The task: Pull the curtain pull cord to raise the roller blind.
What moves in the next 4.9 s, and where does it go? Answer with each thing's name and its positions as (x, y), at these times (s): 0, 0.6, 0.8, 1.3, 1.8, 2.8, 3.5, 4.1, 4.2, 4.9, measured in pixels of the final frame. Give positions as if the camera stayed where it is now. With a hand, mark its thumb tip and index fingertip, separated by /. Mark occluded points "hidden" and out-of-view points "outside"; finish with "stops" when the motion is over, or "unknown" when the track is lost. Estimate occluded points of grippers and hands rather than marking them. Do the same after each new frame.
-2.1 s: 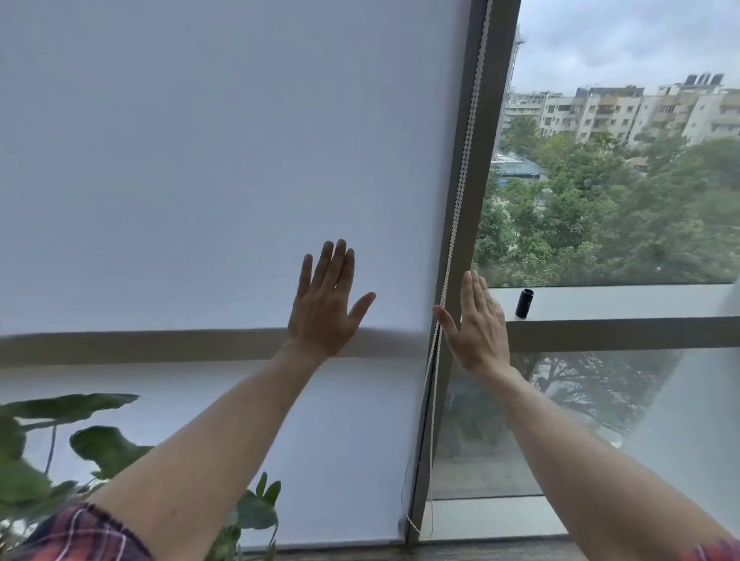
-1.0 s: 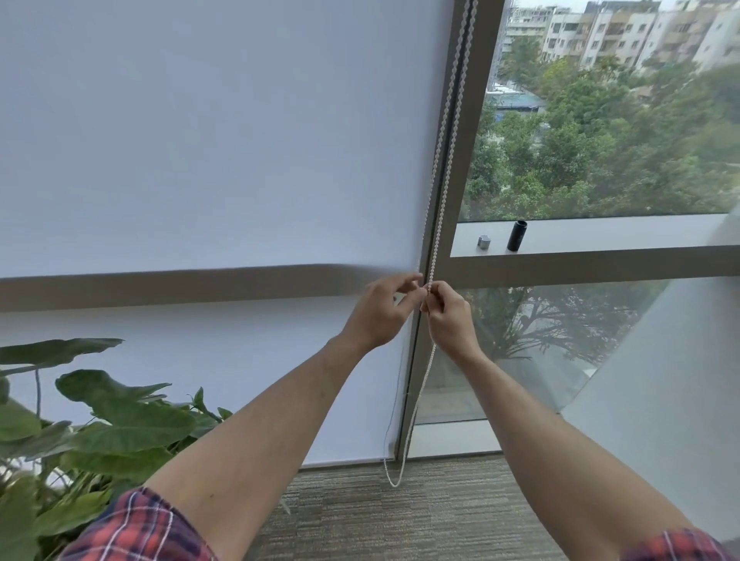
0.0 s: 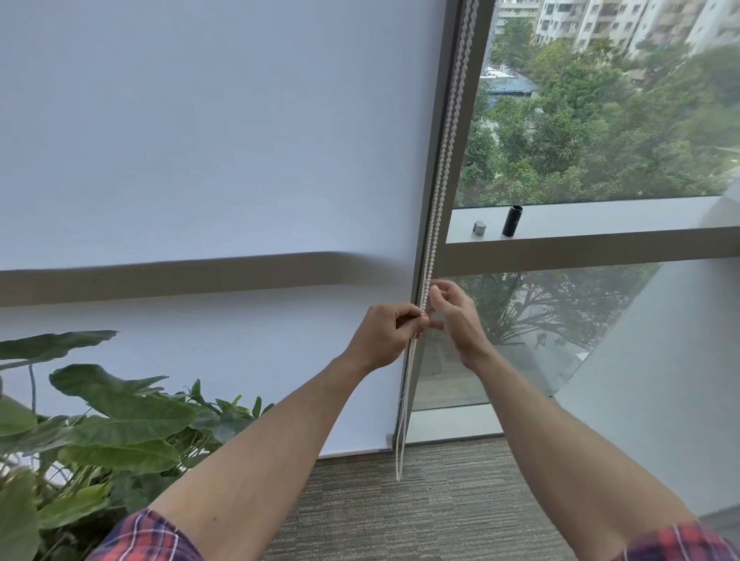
white beaded pull cord: (429, 266) (410, 259) (410, 251) (435, 233) (449, 245) (442, 243) (435, 288) (437, 270) (437, 266) (433, 307)
white roller blind: (208, 217) (208, 217) (208, 217) (208, 217) (208, 217) (223, 241) (212, 260) (186, 276) (178, 284) (158, 275)
left hand: (423, 319)/(425, 327) (401, 319)/(404, 328) (395, 331)/(400, 341) (383, 331)/(388, 341) (390, 291)/(393, 301) (442, 245)/(458, 247) (432, 293)/(451, 320) (426, 329)/(440, 358) (426, 333)/(436, 362) (411, 384)/(430, 399)
right hand: (433, 291)/(422, 289) (418, 243)/(435, 232) (409, 230)/(430, 218) (411, 219)/(408, 231) (454, 247)/(433, 269) (428, 298)/(420, 328) (416, 359)/(416, 389) (443, 251)/(404, 267) (440, 252)/(413, 282) (426, 327)/(410, 357)

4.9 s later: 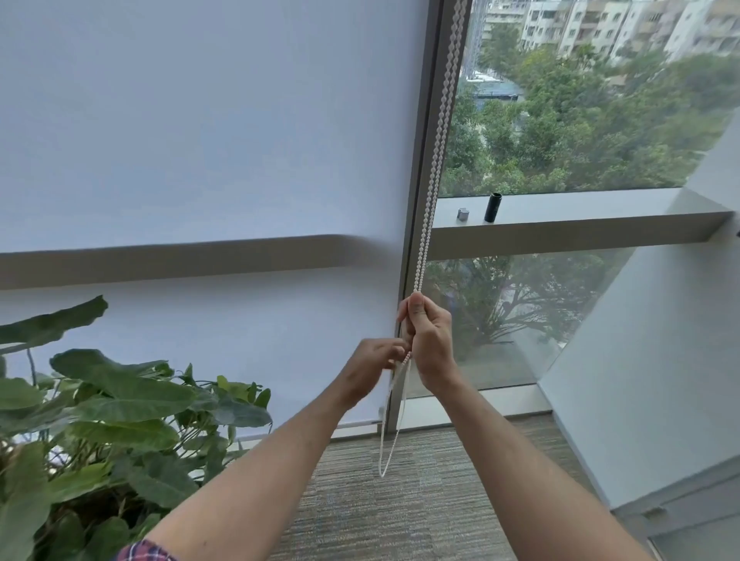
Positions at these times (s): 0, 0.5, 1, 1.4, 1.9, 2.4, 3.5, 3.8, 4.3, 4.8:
white beaded pull cord: (419, 272) (416, 255) (397, 247) (406, 255) (414, 235) (421, 263) (416, 250) (419, 240) (416, 244) (417, 230)
white roller blind: (201, 208) (209, 201) (208, 200) (211, 198) (210, 198) (223, 194) (218, 198) (217, 195) (219, 188) (221, 183)
left hand: (401, 348)/(418, 361) (412, 224)/(441, 234) (397, 250)/(412, 279) (402, 277)/(412, 303) (407, 304)/(410, 327) (391, 286)/(409, 285) (406, 287)/(414, 322) (409, 304)/(412, 337) (380, 270)/(408, 277) (408, 232)/(427, 261)
right hand: (413, 293)/(399, 319) (406, 320)/(394, 346) (391, 342)/(375, 364) (414, 248)/(388, 251) (415, 236)/(399, 265) (411, 298)/(401, 321) (427, 200)/(393, 205) (424, 212)/(401, 233) (411, 258)/(395, 278) (398, 309)/(395, 333)

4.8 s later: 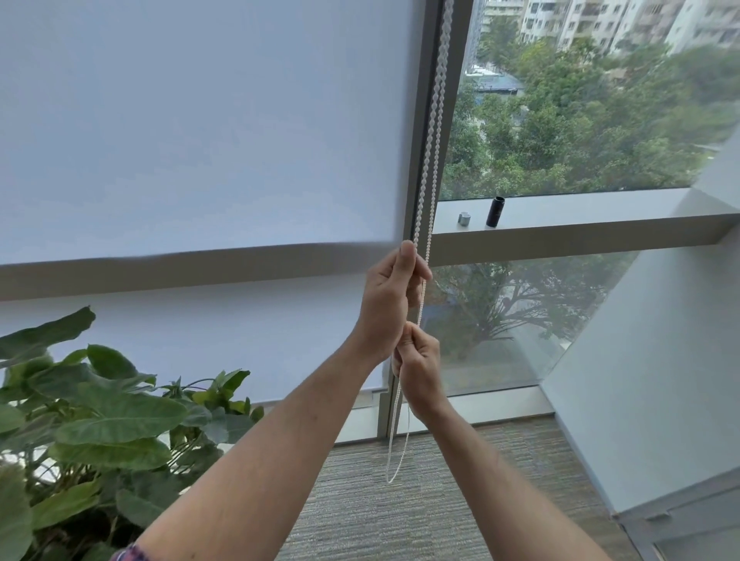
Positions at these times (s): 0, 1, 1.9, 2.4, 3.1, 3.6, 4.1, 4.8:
white beaded pull cord: (416, 243) (412, 241) (416, 245) (420, 251) (413, 243) (412, 271) (413, 266) (411, 265)
white roller blind: (201, 199) (195, 195) (203, 193) (199, 187) (204, 181) (197, 178) (198, 172) (195, 167)
left hand: (407, 245)/(427, 278) (399, 334)/(403, 363) (407, 238)/(437, 250) (417, 253)/(430, 283) (399, 352)/(409, 370) (393, 365)/(413, 385) (387, 266)/(418, 272) (413, 270)/(423, 304)
right hand: (397, 324)/(393, 351) (411, 246)/(393, 272) (403, 321)/(393, 347) (402, 332)/(397, 360) (411, 246)/(387, 268) (407, 285)/(391, 311) (400, 319)/(385, 345) (391, 353)/(379, 350)

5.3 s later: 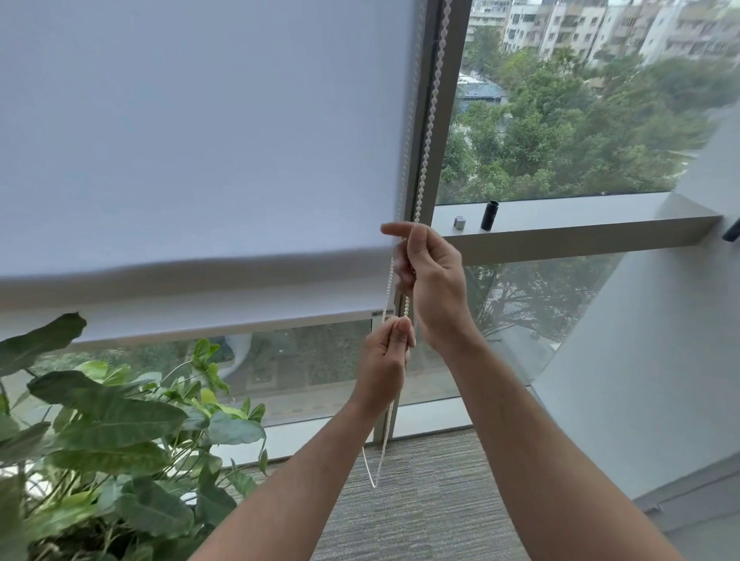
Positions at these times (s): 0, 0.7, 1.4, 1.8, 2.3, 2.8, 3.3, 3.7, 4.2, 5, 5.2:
white beaded pull cord: (413, 254) (414, 268) (414, 257) (411, 268) (425, 242) (425, 248) (417, 263) (422, 226) (408, 234) (435, 135) (424, 155)
white roller blind: (202, 165) (200, 157) (208, 140) (205, 133) (199, 128) (201, 119) (206, 100) (211, 93) (200, 67) outside outside
left hand: (404, 318)/(411, 345) (389, 333)/(409, 337) (411, 263)/(434, 289) (409, 296)/(425, 320) (412, 327)/(424, 350) (410, 329)/(417, 335) (417, 226)/(442, 227) (418, 227)/(438, 247) (404, 279)/(420, 299) (377, 163)/(414, 178) (417, 22)/(458, 27)
right hand: (414, 230)/(386, 234) (409, 287)/(393, 309) (395, 353)/(392, 379) (421, 323)/(392, 324) (421, 247)/(402, 268) (420, 261)/(408, 286) (402, 329)/(396, 353) (396, 336)/(382, 350) (421, 208)/(401, 180) (426, 130)/(409, 167) (414, 190)/(401, 223)

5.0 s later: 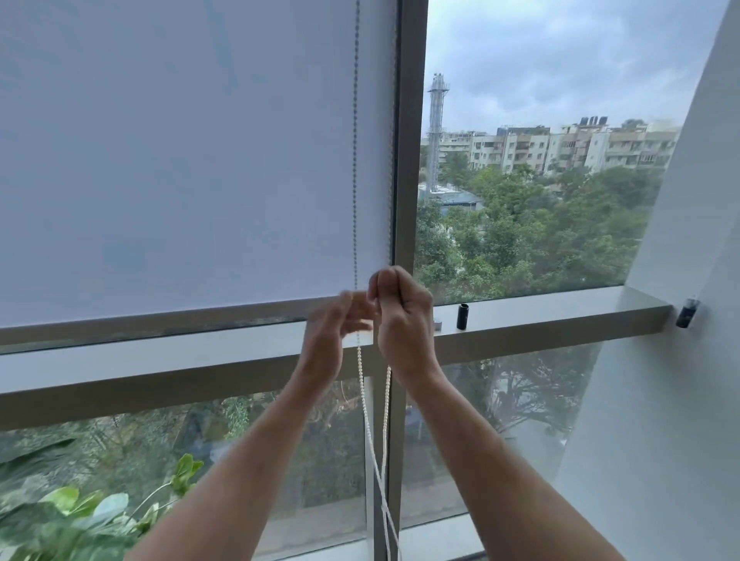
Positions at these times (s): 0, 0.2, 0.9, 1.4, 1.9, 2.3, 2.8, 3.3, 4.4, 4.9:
white beaded pull cord: (388, 275) (385, 285) (383, 269) (380, 267) (374, 205) (391, 231) (393, 178) (381, 165) (404, 101) (401, 111)
white roller blind: (195, 164) (192, 152) (182, 127) (150, 82) (141, 44) (136, 7) outside outside outside outside
left hand: (348, 293)/(380, 301) (366, 211)/(395, 210) (382, 274)/(405, 284) (389, 297)/(407, 318) (328, 145)/(364, 164) (388, 112)/(422, 138) (394, 217)/(420, 235) (385, 243)/(396, 276) (401, 58)/(431, 89) (404, 165)/(426, 194)
right hand: (382, 271)/(370, 299) (380, 311)/(370, 339) (408, 240)/(376, 252) (380, 151)/(363, 184) (368, 206)/(354, 238) (371, 259)/(363, 287) (421, 122)/(389, 132) (388, 106)/(365, 145) (410, 176)/(387, 222) outside

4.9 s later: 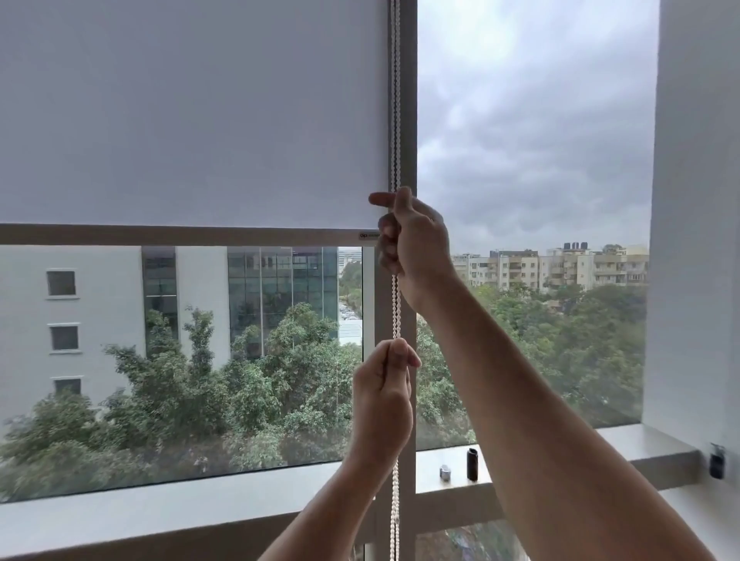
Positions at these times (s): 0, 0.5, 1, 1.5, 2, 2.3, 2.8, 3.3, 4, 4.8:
white beaded pull cord: (395, 301) (396, 256) (385, 268) (394, 220) (384, 263) (385, 257) (386, 215) (389, 252) (379, 199) (389, 200)
white roller blind: (193, 121) (191, 102) (175, 60) (164, 22) (152, 7) (166, 20) outside outside outside outside
left hand: (400, 342)/(420, 368) (355, 308)/(391, 337) (386, 153)/(417, 176) (392, 216)/(419, 243) (384, 280)/(406, 306) (366, 288)/(403, 319) (360, 130)/(385, 156) (384, 123)/(409, 156) (368, 192)/(390, 232) (342, 237)/(376, 252)
right hand: (400, 197)/(371, 204) (392, 251)/(374, 266) (385, 299)/(366, 327) (429, 259)/(383, 275) (383, 148)/(358, 163) (387, 177)/(365, 195) (375, 228)/(352, 254) (383, 291)/(363, 322) (413, 122)/(370, 149) (392, 145)/(364, 171)

